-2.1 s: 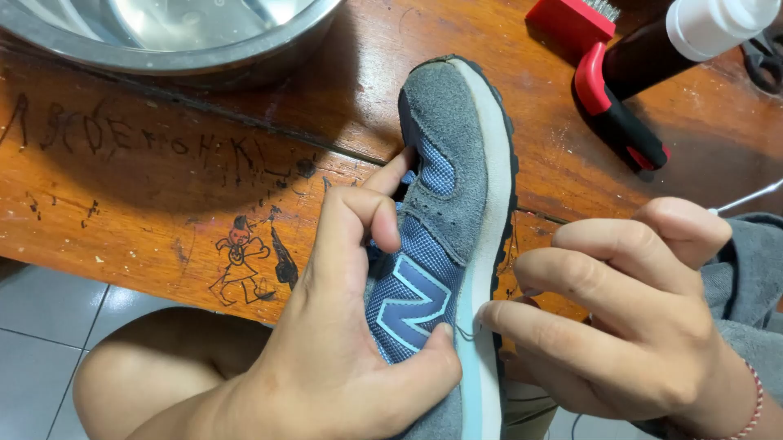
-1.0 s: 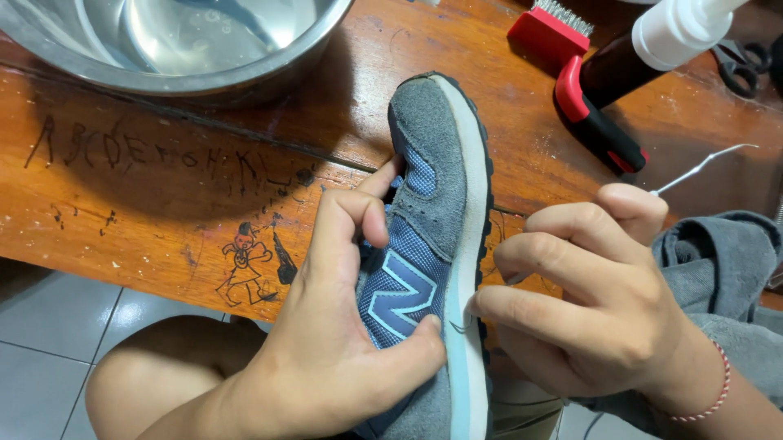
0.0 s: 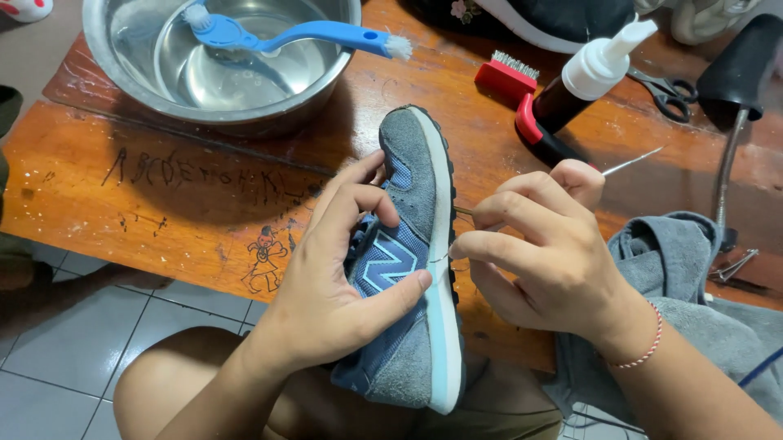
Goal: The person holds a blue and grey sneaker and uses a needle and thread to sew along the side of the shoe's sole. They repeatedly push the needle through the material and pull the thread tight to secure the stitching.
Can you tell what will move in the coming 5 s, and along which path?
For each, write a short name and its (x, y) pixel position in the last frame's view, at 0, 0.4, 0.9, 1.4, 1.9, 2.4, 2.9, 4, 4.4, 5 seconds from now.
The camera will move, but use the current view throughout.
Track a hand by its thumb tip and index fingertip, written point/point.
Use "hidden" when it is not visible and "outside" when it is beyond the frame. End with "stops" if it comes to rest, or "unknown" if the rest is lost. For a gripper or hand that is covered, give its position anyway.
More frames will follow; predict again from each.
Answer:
double-ended metal hook needle tool: (611, 171) (593, 172) (593, 173) (595, 173) (586, 177) (589, 176) (591, 175) (597, 185) (606, 185) (599, 184)
left hand: (420, 279)/(391, 230) (406, 272)/(394, 242) (403, 269)/(377, 245) (401, 268)/(376, 245) (402, 268)/(376, 245) (401, 268)/(376, 245) stops
right hand: (471, 237)/(462, 256) (466, 246)/(457, 264) (462, 246)/(458, 263) (466, 244)/(456, 262) (465, 250)/(455, 270) (460, 247)/(452, 263) (464, 244)/(451, 264) (464, 256)/(458, 272) (466, 249)/(459, 266) (469, 250)/(461, 266)

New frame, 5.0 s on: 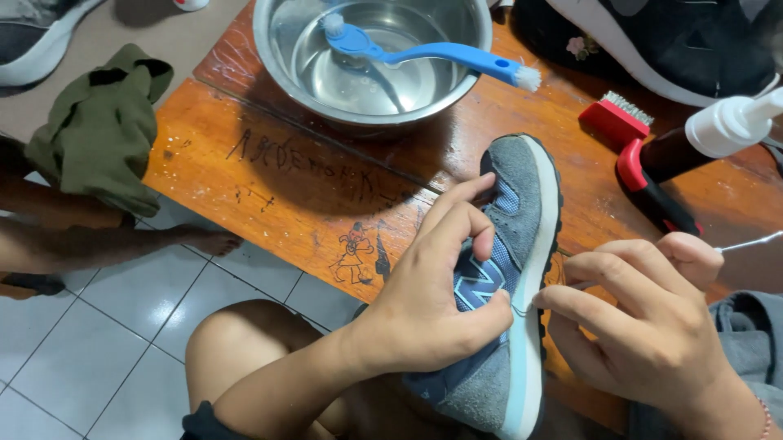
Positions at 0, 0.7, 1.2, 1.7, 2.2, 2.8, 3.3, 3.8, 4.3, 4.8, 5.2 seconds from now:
double-ended metal hook needle tool: (728, 248) (731, 245) (762, 243) (747, 239) (745, 234) (742, 233) (746, 241) (745, 247) stops
left hand: (496, 296)/(478, 262) (494, 294)/(480, 261) (498, 298)/(482, 263) (498, 296)/(483, 265) (498, 294)/(498, 265) (524, 285)/(486, 176) (507, 285)/(472, 218) (505, 283)/(464, 227) stops
right hand: (558, 286)/(546, 301) (565, 277)/(552, 295) (575, 265)/(560, 285) (570, 261)/(560, 279) (572, 264)/(559, 279) (587, 275)/(559, 285) (578, 271)/(558, 281) (570, 277)/(540, 285) (564, 284)/(538, 286) stops

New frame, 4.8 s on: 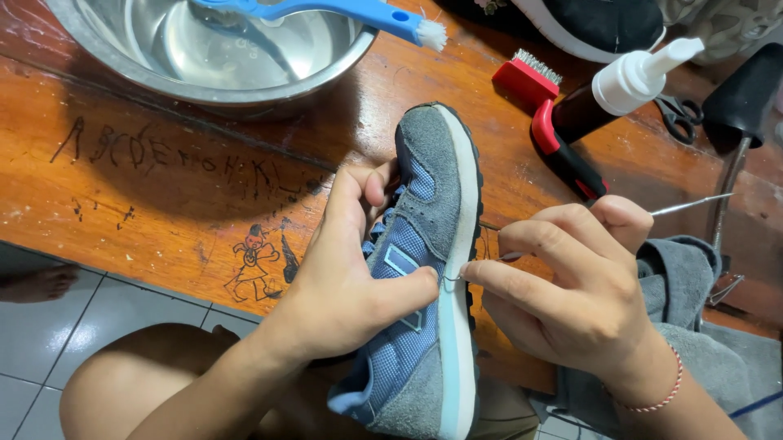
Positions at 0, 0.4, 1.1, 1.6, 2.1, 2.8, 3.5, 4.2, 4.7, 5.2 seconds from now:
double-ended metal hook needle tool: (659, 211) (658, 212) (661, 208) (655, 206) (650, 204) (633, 196) (636, 196) (639, 202) stops

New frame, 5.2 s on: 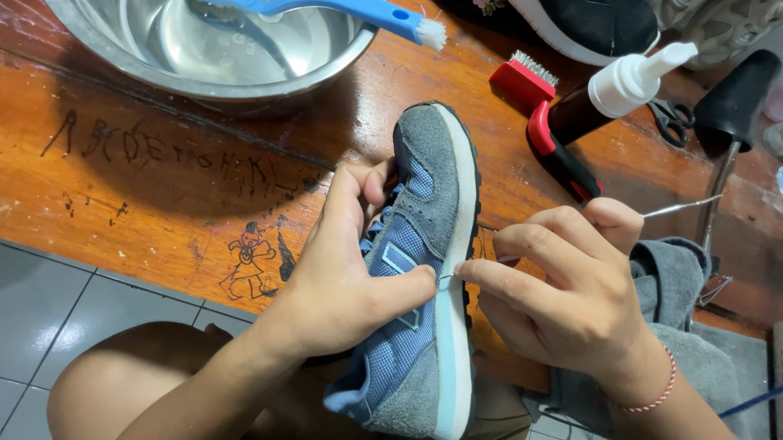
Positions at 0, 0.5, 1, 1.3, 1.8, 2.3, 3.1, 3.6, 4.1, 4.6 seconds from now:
double-ended metal hook needle tool: (651, 214) (649, 213) (648, 216) (648, 215) (651, 212) (657, 210) (680, 204) (660, 203) (648, 204) (656, 203)
right hand: (481, 267)/(464, 271) (483, 264)/(464, 270) (483, 275)/(463, 278) (484, 271)/(463, 276) (484, 274)/(462, 280) (491, 261)/(466, 273) (508, 238)/(486, 253) (498, 253)/(475, 266) (496, 258)/(469, 273) (501, 247)/(475, 266)

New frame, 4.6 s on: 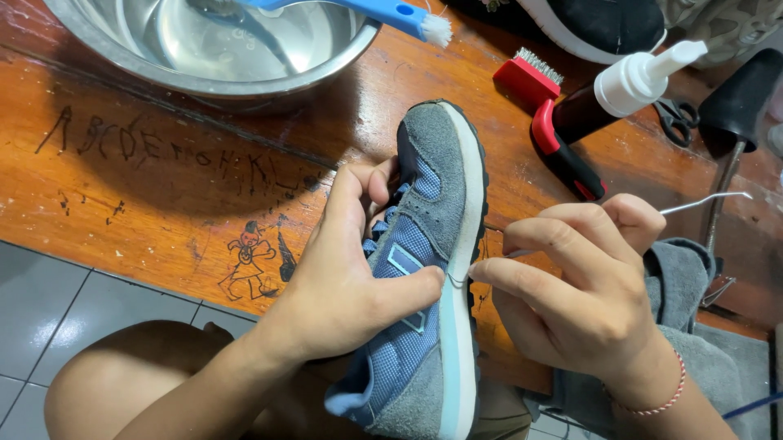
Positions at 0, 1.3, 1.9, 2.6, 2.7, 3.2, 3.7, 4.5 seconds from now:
double-ended metal hook needle tool: (669, 210) (672, 206) (663, 211) (666, 214) (672, 214) (661, 215) (664, 215) (651, 208)
right hand: (507, 252)/(481, 272) (510, 249)/(480, 268) (498, 255)/(474, 270) (497, 257)/(477, 273) (503, 252)/(480, 272) (493, 258)/(471, 275) stops

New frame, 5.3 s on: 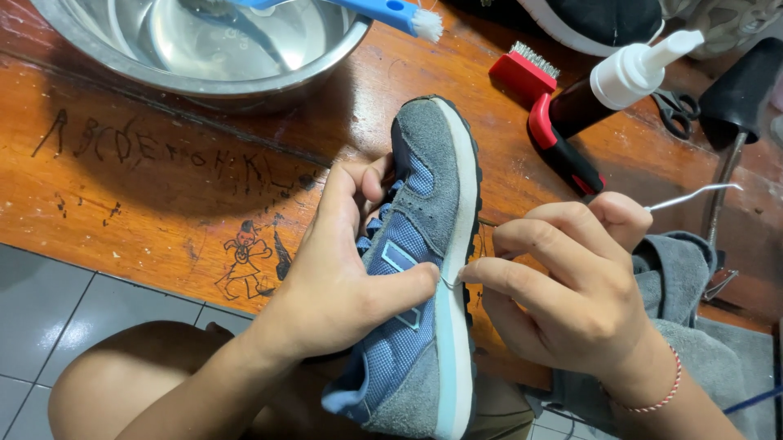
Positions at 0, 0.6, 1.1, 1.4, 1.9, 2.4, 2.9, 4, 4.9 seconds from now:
double-ended metal hook needle tool: (657, 207) (654, 205) (649, 207) (659, 204) (651, 207) (659, 209) (649, 206) (639, 207) (671, 209)
right hand: (491, 256)/(469, 274) (492, 261)/(469, 277) (488, 259)/(465, 276) (499, 255)/(477, 275) (491, 260)/(466, 277) (492, 256)/(470, 274) (489, 266)/(466, 281) (486, 275)/(466, 294) (504, 250)/(479, 269)

